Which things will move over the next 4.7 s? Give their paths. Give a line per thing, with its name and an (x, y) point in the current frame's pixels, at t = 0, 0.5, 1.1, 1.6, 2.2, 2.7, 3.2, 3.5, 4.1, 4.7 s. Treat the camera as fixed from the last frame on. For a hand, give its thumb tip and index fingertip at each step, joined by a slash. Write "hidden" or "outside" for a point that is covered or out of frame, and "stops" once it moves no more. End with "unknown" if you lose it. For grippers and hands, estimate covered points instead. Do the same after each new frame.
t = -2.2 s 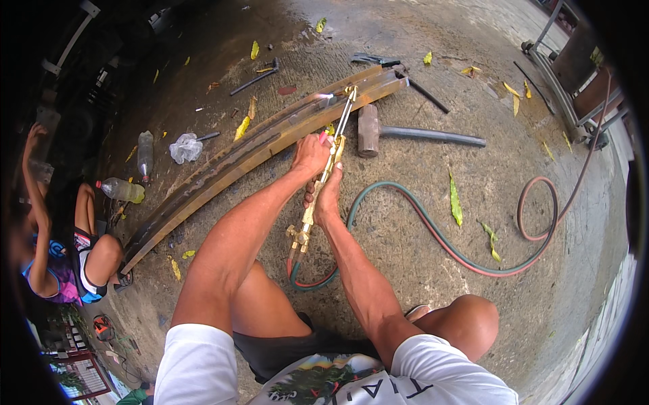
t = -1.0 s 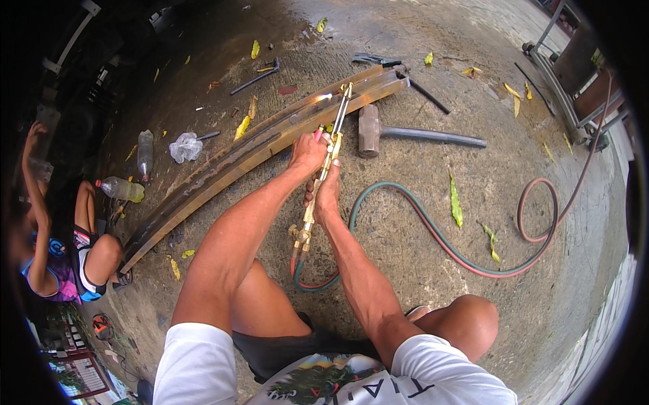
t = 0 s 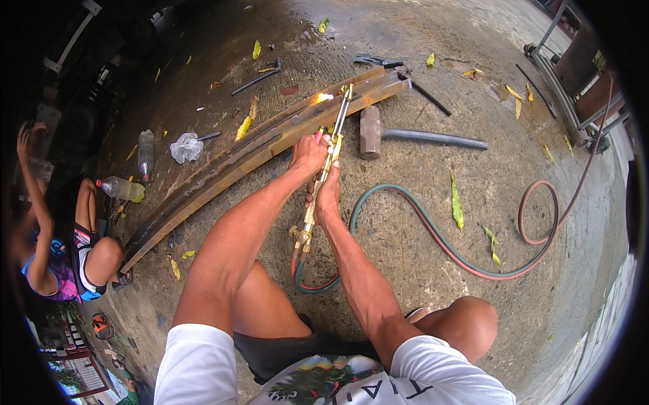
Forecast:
brass gas cutting torch: (326, 169) (326, 170) (328, 169) (330, 168) (342, 159) (341, 169) (340, 168) (343, 168) (334, 174) (336, 172)
pink lighter: (318, 135) (320, 135) (321, 136) (325, 137) (329, 253) (331, 254) (330, 250) (341, 205) (330, 144) (329, 142)
left hand: (328, 136)/(317, 149) (329, 136)/(318, 150) (329, 136)/(318, 151) (332, 135)/(322, 148) (316, 246)/(320, 235) (312, 250)/(311, 236) (322, 253)/(307, 240) (340, 209)/(318, 215) (338, 142)/(327, 148) (338, 139)/(325, 150)
right hand: (339, 163)/(317, 180) (342, 163)/(316, 180) (342, 163)/(317, 179) (344, 164)/(318, 178) (363, 154)/(330, 169) (365, 160)/(333, 174) (363, 159)/(331, 174) (364, 161)/(333, 171) (351, 167)/(325, 182) (353, 166)/(326, 181)

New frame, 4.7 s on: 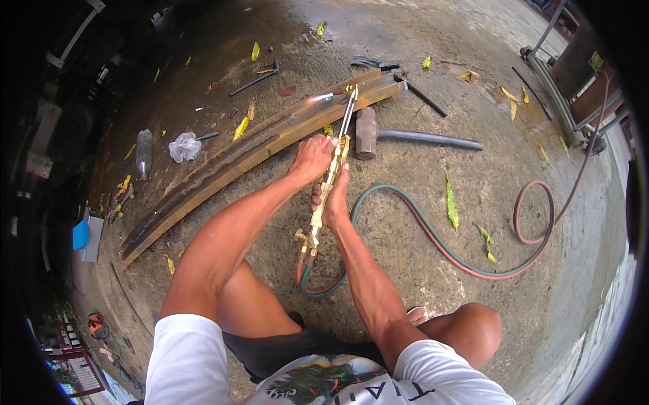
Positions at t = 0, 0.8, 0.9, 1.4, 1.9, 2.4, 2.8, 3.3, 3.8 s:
brass gas cutting torch: (333, 171) (345, 165) (345, 164) (337, 169) stops
pink lighter: (326, 142) (304, 214) (304, 214) (318, 135) (335, 137) (344, 135) stops
left hand: (335, 139)/(322, 150) (316, 232)/(311, 230) (314, 234)/(310, 228) (332, 140)/(320, 143) (343, 138)/(330, 146) stops
right hand: (349, 166)/(322, 180) (369, 154)/(338, 169) (368, 154)/(337, 169) (357, 160)/(328, 177) stops

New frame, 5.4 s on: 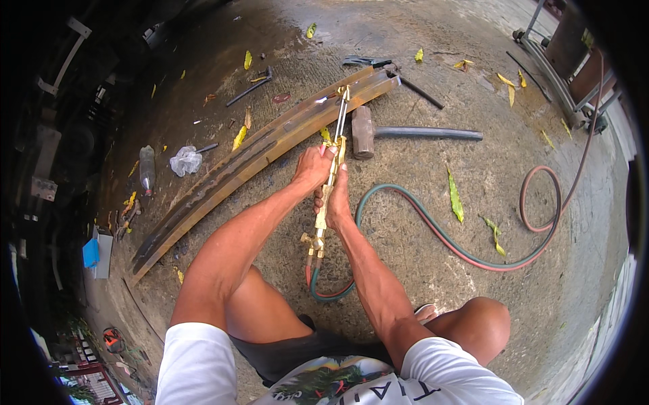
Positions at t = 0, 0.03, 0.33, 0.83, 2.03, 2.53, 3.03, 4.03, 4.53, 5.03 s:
left hand: (333, 148)/(324, 160) (332, 148)/(323, 160) (334, 143)/(324, 154) (336, 138)/(326, 146) (332, 153)/(327, 157) stops

